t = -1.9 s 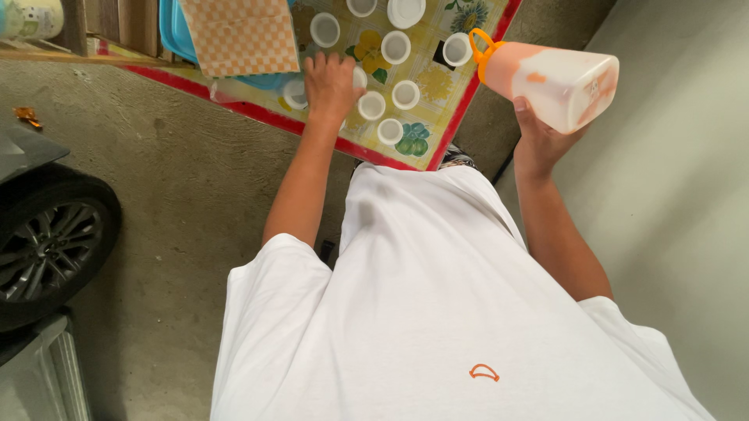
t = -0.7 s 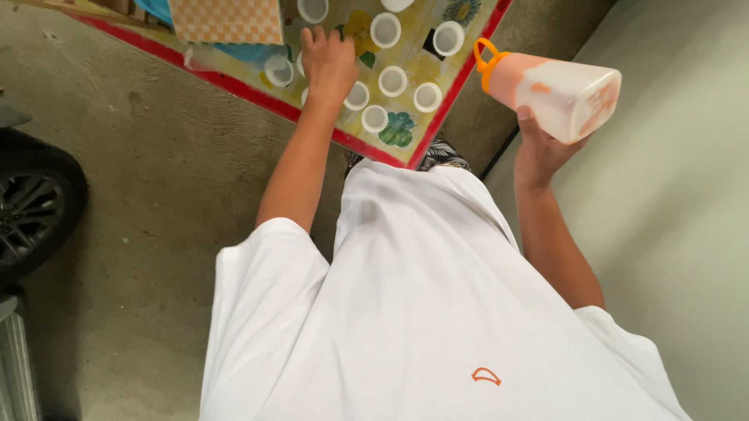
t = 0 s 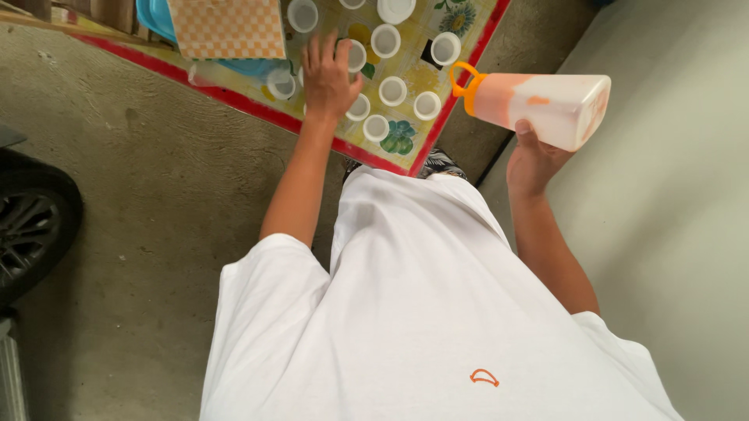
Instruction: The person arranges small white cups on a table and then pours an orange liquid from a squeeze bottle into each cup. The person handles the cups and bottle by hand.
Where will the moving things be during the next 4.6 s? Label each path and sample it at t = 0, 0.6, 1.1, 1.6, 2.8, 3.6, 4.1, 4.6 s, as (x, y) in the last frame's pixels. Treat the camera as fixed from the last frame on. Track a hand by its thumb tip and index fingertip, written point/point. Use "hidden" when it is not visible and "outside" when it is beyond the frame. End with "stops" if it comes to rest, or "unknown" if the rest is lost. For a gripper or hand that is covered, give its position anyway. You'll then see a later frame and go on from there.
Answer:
squeeze bottle with orange cap: (538, 104) (479, 77) (498, 84) (491, 83) (482, 87) (488, 83) (487, 80) (506, 71)
left hand: (359, 72)/(350, 47) (415, 90)/(409, 88) (420, 90)/(415, 80) (418, 89)/(410, 82) (399, 105)/(398, 88) (400, 106)/(401, 89) (399, 106)/(400, 88) (407, 93)/(409, 72)
right hand: (521, 123)/(575, 97) (454, 102)/(485, 58) (473, 107)/(510, 66) (467, 106)/(508, 59) (459, 111)/(483, 76) (464, 108)/(501, 66) (465, 107)/(503, 62) (485, 93)/(508, 61)

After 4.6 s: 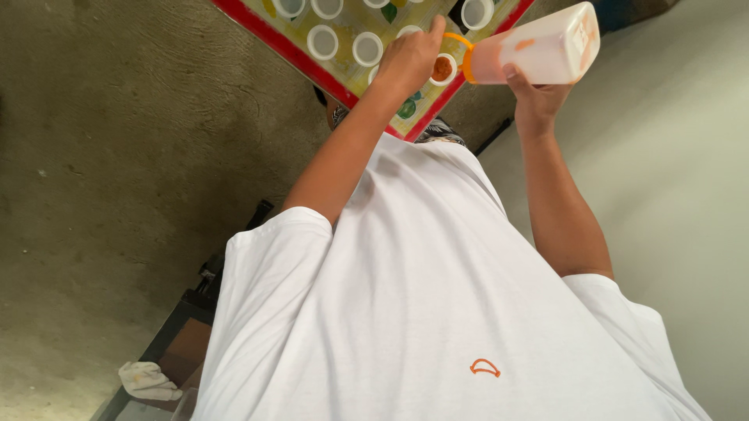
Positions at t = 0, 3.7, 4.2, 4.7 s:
squeeze bottle with orange cap: (534, 50) (570, 15) (568, 15) (563, 17)
left hand: (424, 49)/(433, 25) (449, 4)/outside unknown
right hand: (509, 67)/(540, 39) (544, 21)/outside (543, 23)/outside (536, 29)/(571, 2)

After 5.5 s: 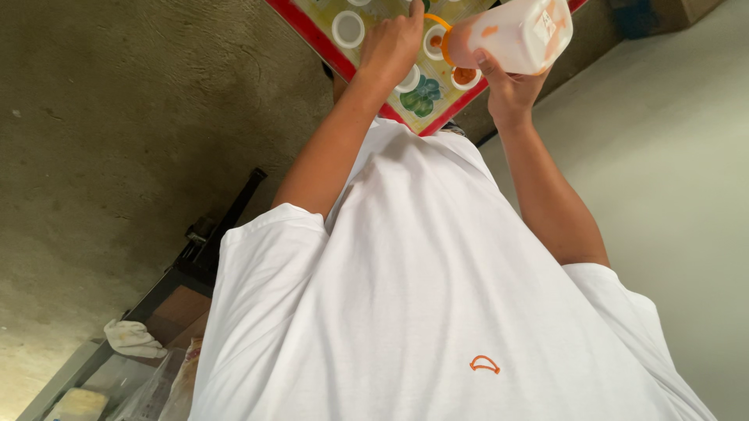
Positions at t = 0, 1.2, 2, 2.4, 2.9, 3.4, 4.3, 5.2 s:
squeeze bottle with orange cap: (510, 36) (506, 39) (505, 40) (518, 42) (517, 44) (467, 95) (455, 115) (453, 109)
left hand: (404, 36)/(410, 8) (402, 35)/(408, 13) (401, 41)/(406, 16) (412, 36)/(417, 19) (405, 36)/(409, 21) (374, 61)/(383, 47) (381, 65)/(388, 54) (389, 57)/(387, 49)
right hand: (479, 55)/(512, 24) (476, 56)/(517, 21) (476, 58)/(522, 21) (489, 55)/(531, 24) (486, 72)/(532, 31) (441, 100)/(490, 78) (431, 111)/(477, 106) (422, 107)/(468, 98)

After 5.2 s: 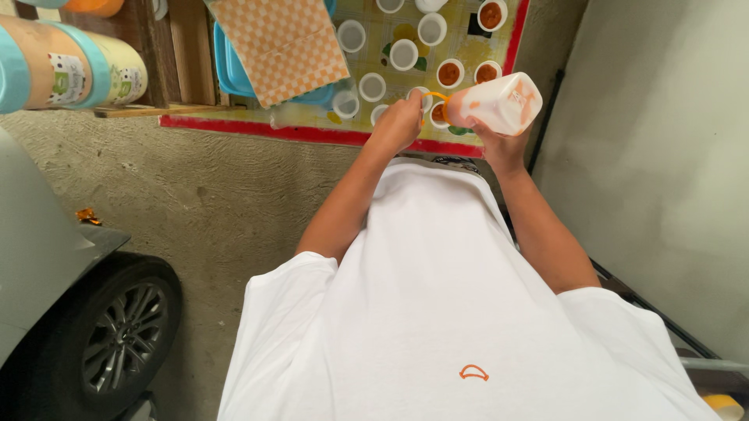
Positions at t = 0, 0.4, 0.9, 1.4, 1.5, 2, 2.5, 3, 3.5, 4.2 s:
right hand: (469, 121)/(501, 87) (467, 121)/(502, 86) (464, 125)/(494, 84) (461, 120)/(494, 76) (461, 116)/(496, 71) (462, 116)/(501, 72) (462, 110)/(494, 68) (469, 115)/(500, 75) (472, 122)/(506, 83) (475, 126)/(508, 90)

